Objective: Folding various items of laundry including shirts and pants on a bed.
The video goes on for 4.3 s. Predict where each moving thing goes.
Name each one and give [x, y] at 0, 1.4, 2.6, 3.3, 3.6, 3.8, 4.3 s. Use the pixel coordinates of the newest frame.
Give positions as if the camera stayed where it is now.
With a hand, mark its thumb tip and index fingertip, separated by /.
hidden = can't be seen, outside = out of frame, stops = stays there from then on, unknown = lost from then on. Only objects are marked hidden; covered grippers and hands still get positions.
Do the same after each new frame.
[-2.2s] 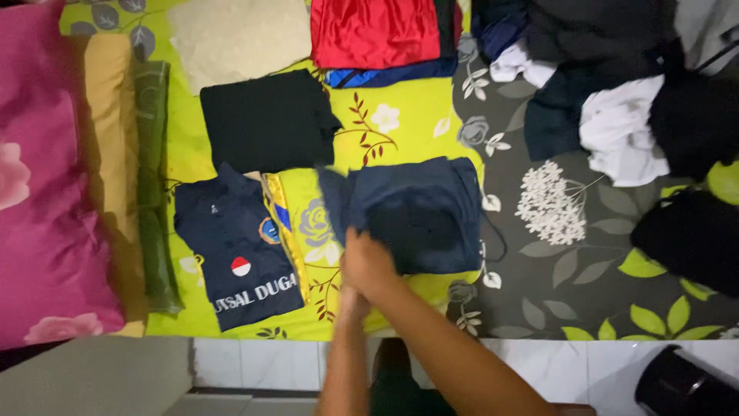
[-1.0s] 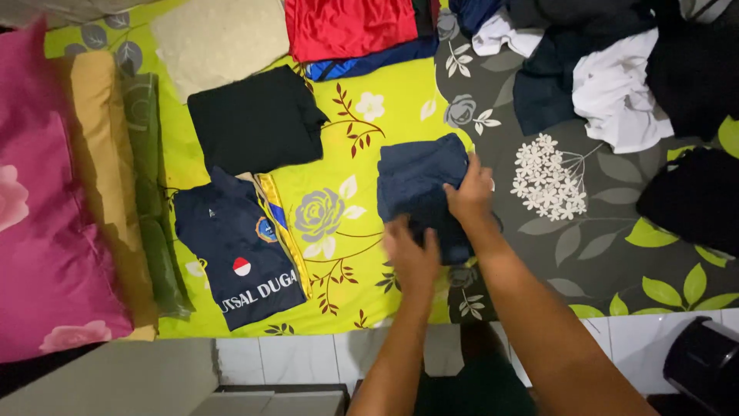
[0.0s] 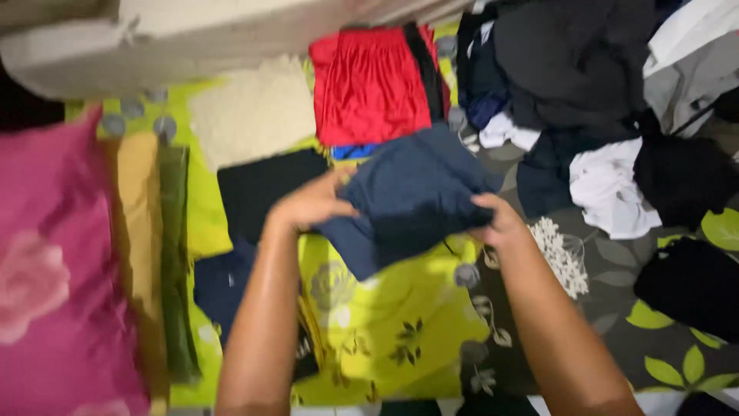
navy blue shorts: [410, 199] [379, 74] stops
dark gray polo shirt: [572, 67] [572, 67] [653, 13] [446, 279] [434, 309] [436, 307] [416, 311]
left hand: [355, 214]/[365, 171] [510, 96]/[507, 110] [550, 59]/[554, 55] [401, 363]/[398, 353] [392, 389]/[375, 369] [395, 341]/[373, 319] [401, 220]/[395, 200]
right hand: [477, 198]/[452, 189] [505, 299]/[544, 285] [515, 297]/[551, 283] [514, 301]/[543, 283] [457, 275]/[481, 250] [471, 258]/[486, 241] [424, 187]/[412, 189]

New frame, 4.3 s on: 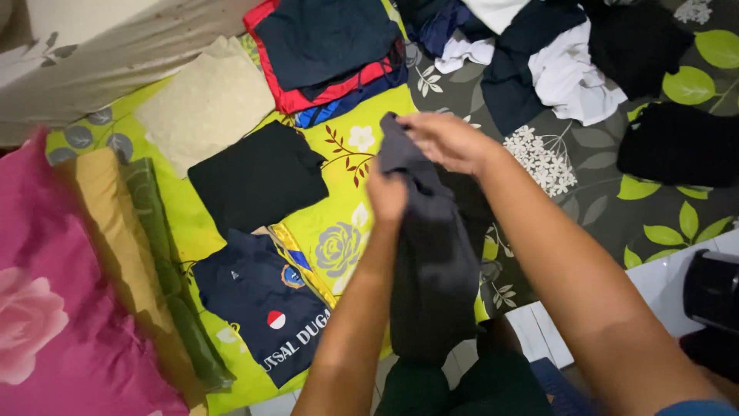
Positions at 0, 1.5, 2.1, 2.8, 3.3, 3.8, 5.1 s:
dark gray polo shirt: [433, 248] [592, 380] outside [438, 204] [418, 205] [410, 201] [412, 188]
left hand: [394, 173]/[383, 156] outside outside [374, 192]/[343, 170] [376, 337]/[366, 346] [460, 303]/[466, 311] [536, 294]/[526, 296]
right hand: [409, 127]/[397, 136] outside outside [483, 168]/[493, 133] [527, 302]/[539, 288] [522, 124]/[526, 112] [533, 62]/[536, 56]

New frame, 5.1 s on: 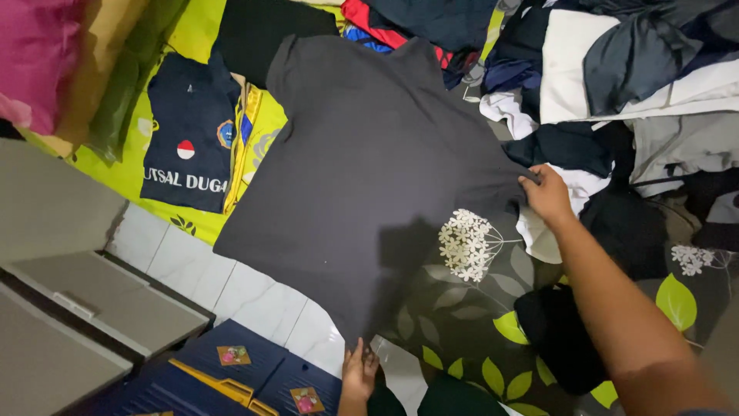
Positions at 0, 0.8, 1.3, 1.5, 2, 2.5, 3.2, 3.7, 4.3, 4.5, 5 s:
dark gray polo shirt: [356, 179] [358, 178] [361, 172] [361, 171] [356, 170] [329, 163] [332, 146] [339, 150] [336, 146] [333, 143] [330, 136]
left hand: [361, 340]/[356, 336] [355, 341]/[354, 338] [356, 348]/[349, 332] [363, 349]/[364, 342] [353, 343]/[347, 340] [305, 304]/[300, 311] [355, 208]/[343, 191] [374, 139]/[364, 143] [378, 142]/[363, 141] [370, 118]/[359, 115] [377, 116]/[370, 108]
right hand: [520, 178]/[527, 177] [511, 193]/[509, 196] [519, 178]/[517, 177] [523, 173]/[518, 175] [527, 142]/[513, 150] [432, 73]/[429, 84] [418, 99]/[433, 76] [432, 103]/[445, 99] [389, 80]/[386, 70] [398, 75]/[388, 68] [425, 87]/[420, 77]

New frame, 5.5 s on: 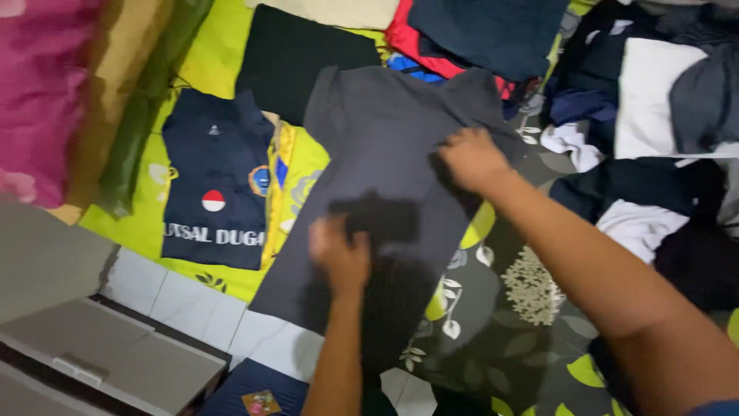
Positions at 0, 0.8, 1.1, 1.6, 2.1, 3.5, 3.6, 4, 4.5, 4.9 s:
dark gray polo shirt: [387, 202] [376, 212] [376, 207] [412, 207] [425, 200] [402, 217] [398, 226] [382, 226] [397, 219] [426, 170]
left hand: [364, 233]/[344, 214] [267, 310]/[263, 307] [264, 312]/[262, 294] [328, 359]/[339, 337] [415, 160]/[414, 141] [313, 315]/[288, 301] [306, 333]/[297, 324] [296, 342]/[295, 338] [293, 306]/[300, 293] [397, 111]/[407, 121]
right hand: [455, 167]/[444, 156] [307, 120]/[322, 93] [348, 91]/[346, 74] [490, 175]/[480, 163] [469, 172]/[466, 163] [372, 358]/[374, 359] [369, 359]/[370, 361] [334, 357]/[335, 366] [369, 351]/[362, 346] [499, 150]/[480, 152]

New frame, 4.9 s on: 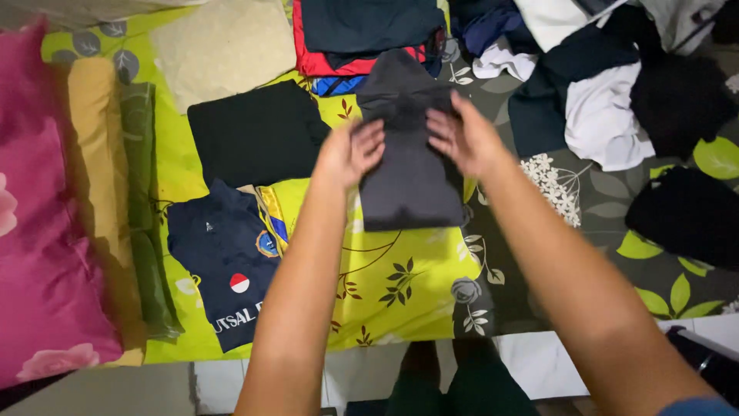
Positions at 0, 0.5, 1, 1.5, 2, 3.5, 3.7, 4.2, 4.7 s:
dark gray polo shirt: [408, 150] [409, 148] [402, 234] [373, 262] [345, 242] hidden [313, 258] [338, 273] [281, 224]
left hand: [353, 118]/[367, 120] [395, 208]/[394, 217] [500, 296]/[476, 269] [350, 304]/[340, 297] [340, 300]/[320, 288] unknown
right hand: [456, 95]/[442, 106] [387, 152]/[393, 124] [392, 209]/[399, 192] [382, 219]/[368, 226] [374, 255]/[371, 253] [715, 222]/outside [558, 252]/[562, 239] [372, 273]/[355, 284] [364, 153]/[320, 161]

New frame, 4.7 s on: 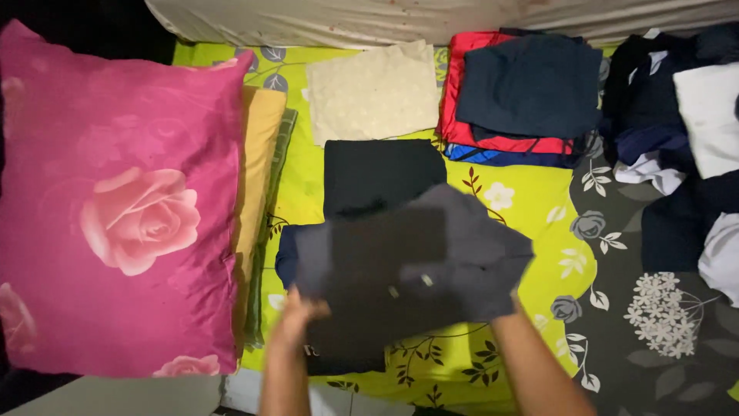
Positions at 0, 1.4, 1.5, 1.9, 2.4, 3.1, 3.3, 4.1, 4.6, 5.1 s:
dark gray polo shirt: [406, 268] [351, 177] stops
dark Nike shirt: outside outside outside outside outside outside outside [501, 327] outside [538, 267]
left hand: [320, 308]/[317, 268] [434, 280]/[423, 256] [479, 312]/[472, 285] [588, 296]/[582, 259] [608, 298]/[565, 245] outside outside [466, 325]/[470, 332] [546, 403]/[574, 379] [485, 231]/[523, 220]
right hand: [511, 230]/[463, 223] [471, 276]/[485, 258] [493, 311]/[503, 289] [638, 293]/[665, 278] outside outside outside [520, 370]/[530, 347] outside/[578, 391] [655, 330]/[664, 308]

